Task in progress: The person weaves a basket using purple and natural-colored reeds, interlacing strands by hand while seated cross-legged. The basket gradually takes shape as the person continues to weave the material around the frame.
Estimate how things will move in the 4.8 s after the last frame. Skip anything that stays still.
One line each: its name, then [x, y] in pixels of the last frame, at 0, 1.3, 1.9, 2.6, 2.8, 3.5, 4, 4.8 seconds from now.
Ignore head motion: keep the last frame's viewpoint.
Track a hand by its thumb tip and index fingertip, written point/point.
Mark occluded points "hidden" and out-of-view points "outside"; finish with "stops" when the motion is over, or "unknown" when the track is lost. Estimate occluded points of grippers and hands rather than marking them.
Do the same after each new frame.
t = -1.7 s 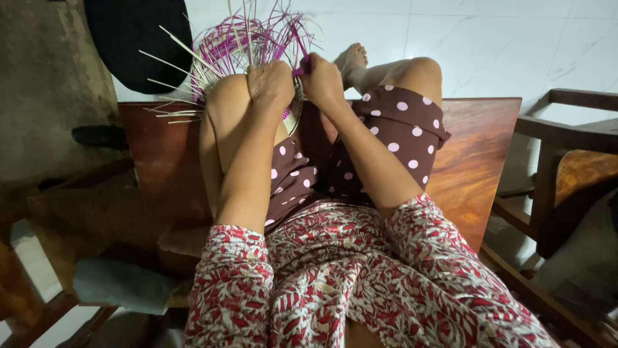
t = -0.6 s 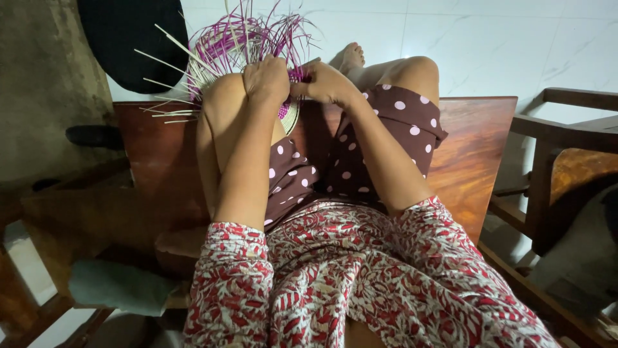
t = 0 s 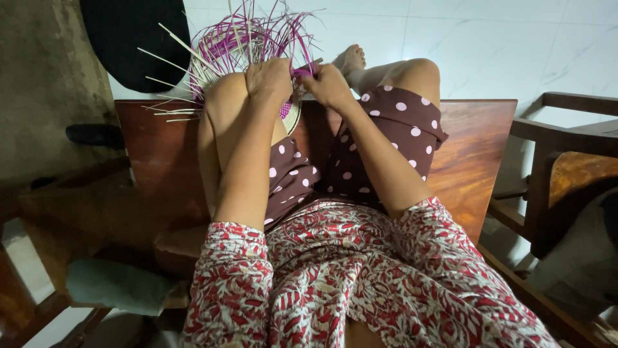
left hand: [282, 79]/[287, 76] [279, 73]/[282, 76] [286, 75]/[285, 68] [283, 71]/[284, 65] [282, 71]/[285, 68] [279, 39]/[288, 40] outside [295, 81]/[301, 82]
right hand: [299, 74]/[300, 87] [299, 72]/[314, 84] [289, 99]/[299, 111] [295, 64]/[299, 66] [291, 64]/[295, 64] [309, 95]/[314, 95] [316, 102]/[318, 102] [310, 98]/[311, 95]

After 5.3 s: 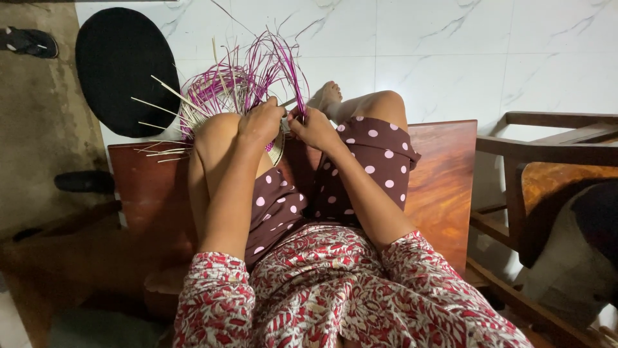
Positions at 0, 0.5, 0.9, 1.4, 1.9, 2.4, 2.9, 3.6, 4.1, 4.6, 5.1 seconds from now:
left hand: [274, 120]/[282, 121] [272, 115]/[278, 98] [272, 115]/[279, 114] [281, 114]/[283, 112] [275, 104]/[275, 95] [274, 89]/[277, 88] [278, 90]/[283, 82] [272, 106]/[282, 104] [272, 107]/[275, 107] [274, 117]/[267, 118] [277, 116]/[272, 119]
right hand: [290, 123]/[289, 120] [289, 121]/[288, 118] [290, 119]/[290, 117] [301, 106]/[308, 92] [282, 100]/[288, 115] [281, 120]/[282, 117] [286, 113]/[287, 121] [281, 112]/[281, 117] stops

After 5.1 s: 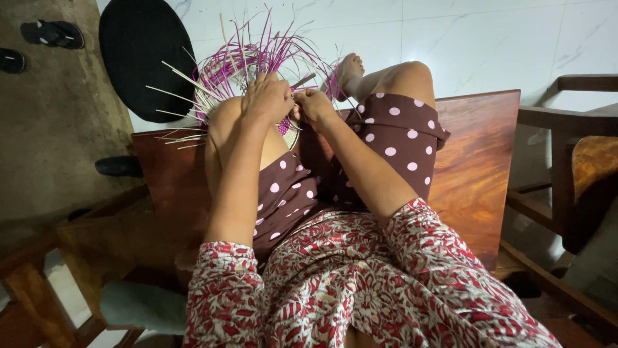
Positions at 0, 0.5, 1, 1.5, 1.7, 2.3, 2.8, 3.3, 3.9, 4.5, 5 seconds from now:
left hand: [291, 98]/[286, 101] [301, 92]/[303, 90] [279, 62]/[289, 50] [288, 89]/[283, 91] [285, 95]/[282, 94] [294, 95]/[291, 99] [296, 80]/[298, 81] [285, 66]/[292, 63] [289, 92]/[285, 92] [284, 94]/[280, 88] [290, 90]/[287, 89]
right hand: [295, 95]/[293, 98] [294, 90]/[296, 94] [296, 90]/[296, 94] [289, 105]/[289, 110] [289, 100]/[289, 108] [293, 96]/[290, 100] [295, 89]/[292, 95] [293, 93]/[296, 96] [293, 94]/[293, 99] stops

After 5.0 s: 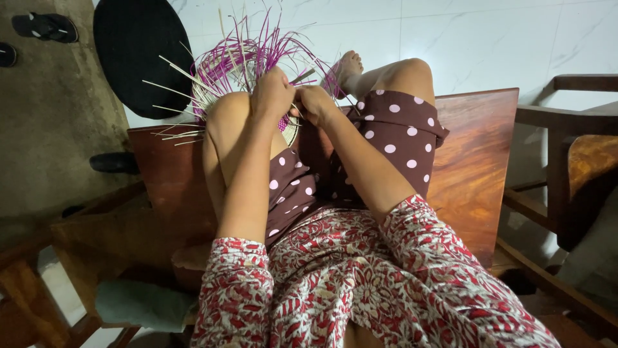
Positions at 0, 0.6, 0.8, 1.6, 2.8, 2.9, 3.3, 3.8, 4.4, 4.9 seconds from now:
left hand: [289, 87]/[286, 85] [294, 75]/[292, 59] [275, 57]/[279, 38] [276, 76]/[283, 72] [292, 90]/[295, 88] [284, 90]/[279, 78] [284, 93]/[281, 93] [291, 101]/[285, 91] [281, 90]/[280, 93] [288, 95]/[280, 90]

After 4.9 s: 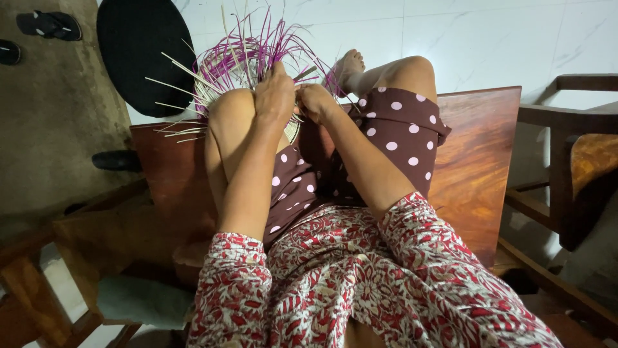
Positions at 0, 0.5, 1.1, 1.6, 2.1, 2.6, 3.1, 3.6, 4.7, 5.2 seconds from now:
left hand: [290, 94]/[283, 90] [276, 84]/[270, 71] [263, 80]/[266, 76] [266, 69]/[250, 73] [266, 85]/[268, 95] [276, 86]/[274, 92] [270, 85]/[269, 89] stops
right hand: [297, 98]/[290, 94] [296, 92]/[297, 90] [283, 96]/[287, 92] [286, 93]/[291, 94] [284, 94]/[288, 94] [293, 87]/[296, 89] [289, 89]/[293, 91] [303, 94]/[301, 90] [288, 108]/[297, 97] [284, 109]/[286, 103]

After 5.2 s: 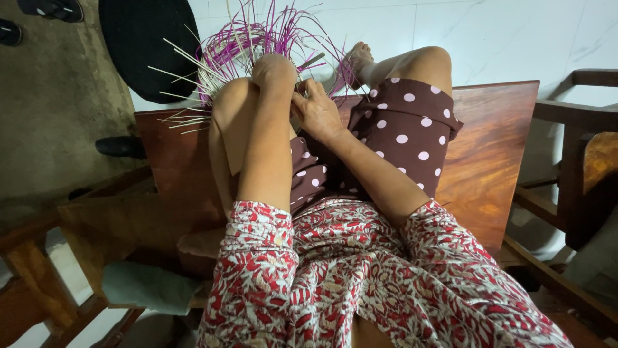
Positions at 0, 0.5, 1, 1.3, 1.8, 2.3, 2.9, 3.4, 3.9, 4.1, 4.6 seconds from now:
partly woven purple and natural reed basket: [253, 75] [250, 78] [260, 75] [257, 77] [245, 82] [240, 81] [242, 79] [240, 79] stops
left hand: [280, 78]/[274, 80] [284, 75]/[281, 82] [248, 51]/[242, 53] [207, 112]/[206, 116] [210, 112]/[210, 113] [251, 67]/[252, 64] [290, 76]/[280, 77] [280, 60]/[272, 58] [278, 32]/[273, 40] [274, 27]/[272, 34] [287, 38]/[293, 39]
right hand: [291, 102]/[292, 96] [296, 104]/[286, 90] [292, 108]/[287, 90] [291, 106]/[286, 89] [291, 115]/[281, 91] [294, 105]/[307, 96] [282, 3]/[277, 16] unknown

